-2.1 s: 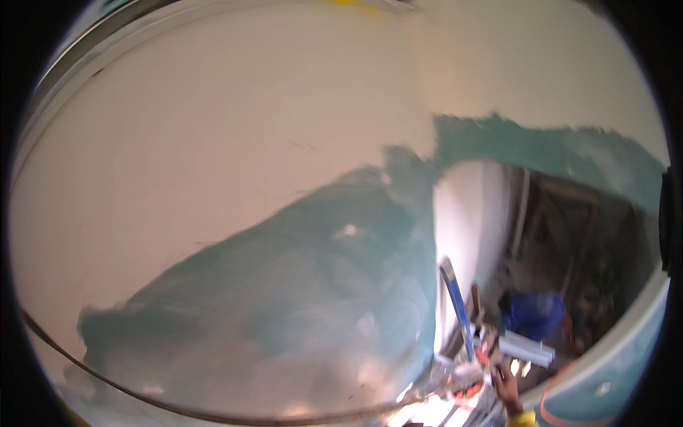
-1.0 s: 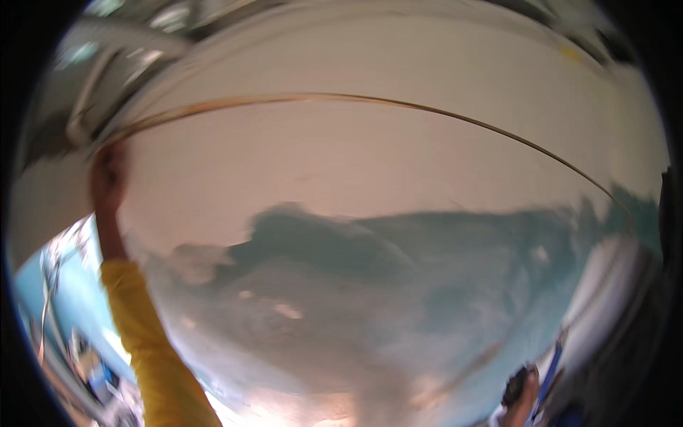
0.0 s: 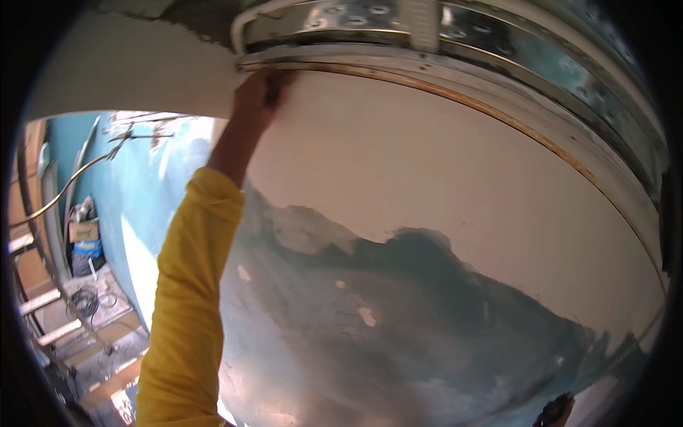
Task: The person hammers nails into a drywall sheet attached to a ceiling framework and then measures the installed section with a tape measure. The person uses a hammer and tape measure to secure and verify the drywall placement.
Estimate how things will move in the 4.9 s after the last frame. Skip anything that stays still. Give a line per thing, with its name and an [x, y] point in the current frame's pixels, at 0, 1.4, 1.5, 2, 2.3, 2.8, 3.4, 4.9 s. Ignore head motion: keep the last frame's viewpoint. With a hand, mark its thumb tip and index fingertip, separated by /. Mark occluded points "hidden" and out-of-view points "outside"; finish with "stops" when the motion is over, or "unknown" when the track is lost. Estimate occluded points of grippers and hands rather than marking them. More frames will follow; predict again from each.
tape measure with dark case: [554, 410] [627, 305] [629, 302] stops
left hand: [280, 69]/[287, 68] [234, 68]/[244, 61] [231, 63]/[242, 57] [232, 63]/[244, 56] [234, 65]/[243, 56] [235, 60]/[246, 59] [233, 58]/[242, 57] [241, 58]/[246, 61]
right hand: [575, 403]/[563, 402] [633, 280]/[625, 292] [634, 277]/[625, 287] [636, 271]/[627, 280] stops

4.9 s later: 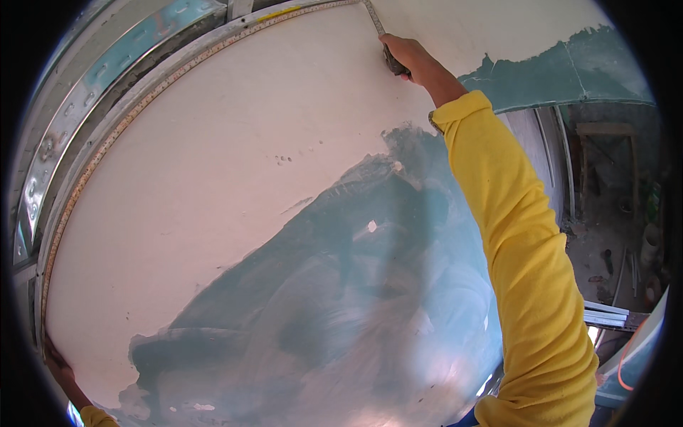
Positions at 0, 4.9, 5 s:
tape measure with dark case: [396, 60] outside outside
right hand: [381, 36]/[387, 51] outside outside

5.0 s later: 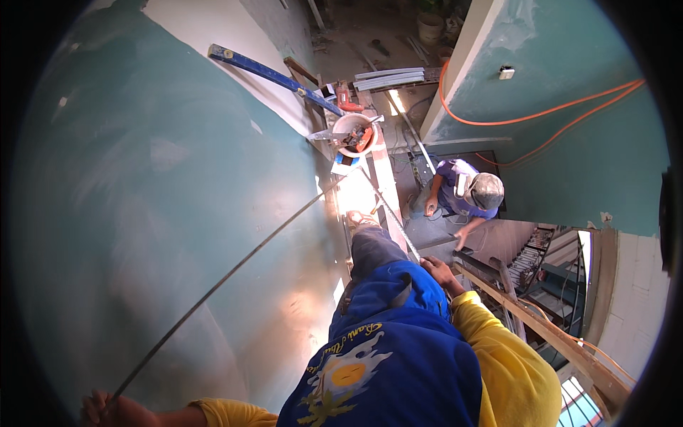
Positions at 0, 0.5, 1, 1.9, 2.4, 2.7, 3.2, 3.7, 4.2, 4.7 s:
tape measure with dark case: [430, 266] [452, 244] [527, 296] hidden hidden hidden hidden hidden hidden hidden
right hand: [423, 260]/[422, 260] [446, 260]/[440, 269] [501, 244]/[493, 244] unknown

